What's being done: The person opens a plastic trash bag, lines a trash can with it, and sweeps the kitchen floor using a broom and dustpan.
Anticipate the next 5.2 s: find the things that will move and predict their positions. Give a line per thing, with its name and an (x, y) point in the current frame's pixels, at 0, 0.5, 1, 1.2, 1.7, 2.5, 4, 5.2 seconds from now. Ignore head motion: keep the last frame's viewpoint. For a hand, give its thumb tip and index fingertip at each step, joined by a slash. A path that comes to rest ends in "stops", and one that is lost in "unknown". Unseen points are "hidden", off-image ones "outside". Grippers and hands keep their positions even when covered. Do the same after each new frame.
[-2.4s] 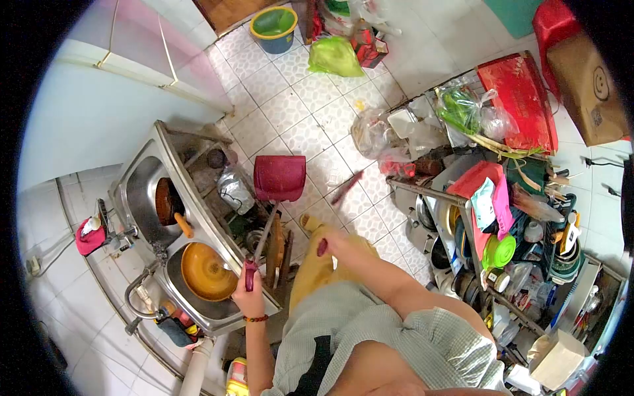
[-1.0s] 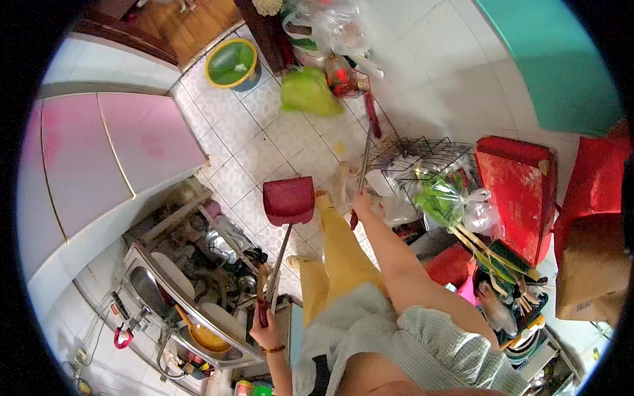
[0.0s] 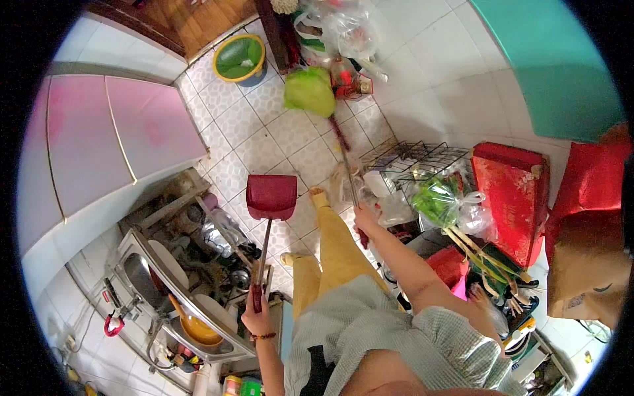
maroon broom with metal handle: (340, 135) (357, 126) (297, 157) (337, 140) (334, 131) (223, 111) (179, 122) (207, 206)
maroon long-handled dustpan: (271, 197) (275, 202) (257, 214) (248, 216) (247, 230) (233, 238) (234, 240) (242, 266)
left hand: (261, 295)/(250, 286) (265, 301)/(254, 294) (262, 301)/(252, 293) (259, 302)/(248, 296) (263, 308)/(252, 301) (266, 317)/(255, 313) (276, 308)/(266, 305) (291, 321)/(282, 319)
right hand: (355, 207)/(354, 205) (360, 194)/(363, 191) (360, 236)/(362, 230) (380, 209)/(382, 208) (366, 203)/(367, 196) (284, 148)/(285, 137) (230, 154)/(230, 146) (302, 220)/(288, 212)

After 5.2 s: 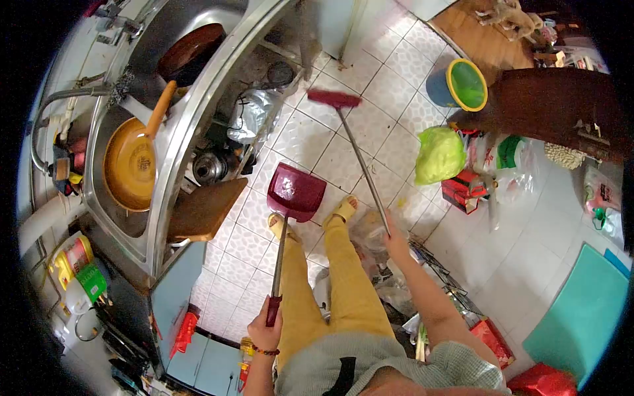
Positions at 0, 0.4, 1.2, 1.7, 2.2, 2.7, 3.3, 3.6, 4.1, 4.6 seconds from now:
maroon broom with metal handle: (335, 99) (288, 115) (258, 177) (364, 158) (381, 89) (393, 169) (422, 143) (393, 182) (425, 183) (408, 195)
maroon long-handled dustpan: (295, 193) (290, 202) (302, 225) (316, 209) (346, 175) (361, 161) (363, 179) (370, 179) (387, 188) (389, 186)
left hand: (278, 310)/(267, 297) (280, 319)/(267, 305) (284, 357)/(273, 341) (287, 339)/(276, 325) (297, 314)/(288, 295) (281, 276)/(278, 253) (250, 243)/(256, 218) (274, 223)/(282, 201) (307, 215)/(319, 197) (313, 212)/(326, 195)
right hand: (386, 233)/(388, 215) (397, 211)/(394, 194) (378, 210)/(370, 197) (489, 182)/(479, 172) (445, 197)/(444, 187) (453, 283)/(453, 272) (386, 249)/(394, 243) (350, 299)/(358, 293) (365, 275)/(370, 272) (339, 282)/(342, 280)

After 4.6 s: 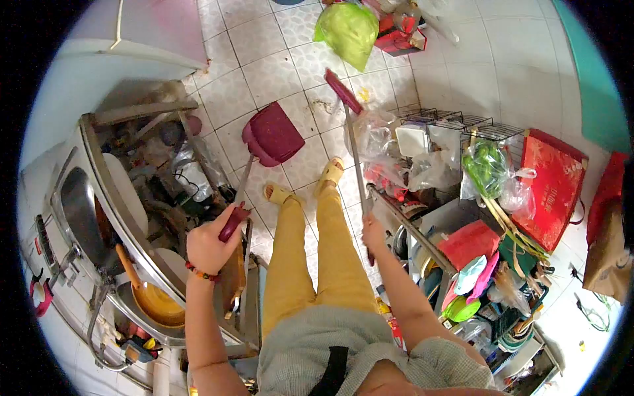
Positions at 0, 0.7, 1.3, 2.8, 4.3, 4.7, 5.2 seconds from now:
maroon broom with metal handle: (344, 93) (321, 96) (330, 102) (279, 130) (276, 129) (419, 41) (425, 76)
maroon long-handled dustpan: (272, 135) (270, 137) (261, 149) (259, 144) (266, 121) (305, 90) (389, 76)
left hand: (238, 226)/(233, 205) (243, 220)/(236, 200) (233, 246)/(224, 227) (241, 266)/(229, 249) (232, 147)/(207, 144) (461, 75)/outside (268, 214)/(275, 223)
right hand: (364, 217)/(367, 211) (331, 224)/(335, 215) (340, 232)/(343, 228) (382, 297)/(381, 276) unknown

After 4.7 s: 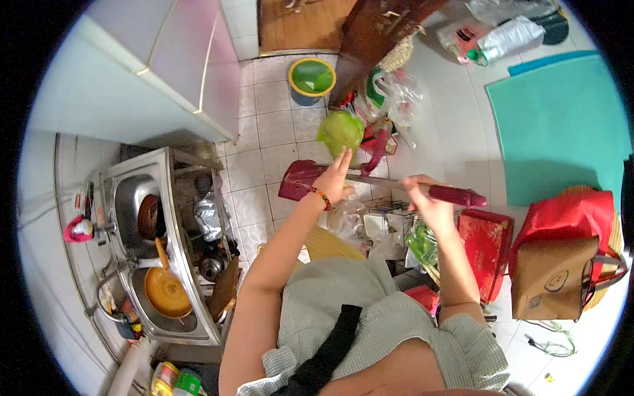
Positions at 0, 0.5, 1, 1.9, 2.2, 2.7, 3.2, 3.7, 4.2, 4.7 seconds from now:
maroon broom with metal handle: (377, 153) (385, 177) (399, 179) (395, 172) stops
maroon long-handled dustpan: (302, 180) (360, 176) (378, 174) (374, 170) (369, 168) stops
blue trash can with yellow rim and green liner: (312, 80) (312, 80) (312, 80) (312, 80) (312, 80) (312, 80) (312, 80) (310, 79) (319, 134) (373, 175)
left hand: (355, 186)/(350, 152) (267, 248)/(269, 255) (259, 256)/(259, 257) (231, 186)/(234, 190) (220, 138)/(220, 144) (256, 175)/(253, 168) (276, 175)/(275, 169) (278, 173)/(278, 173) (271, 176)/(271, 177) (272, 176)/(272, 179)
right hand: (406, 183)/(407, 185) (482, 166)/(482, 176) (484, 175)/(482, 183) (481, 177)/(479, 178) (427, 166)/(423, 164) (305, 107)/(302, 109) (321, 133)/(320, 135) (314, 89)/(313, 94) (326, 152)/(325, 154) (362, 182)/(360, 179)

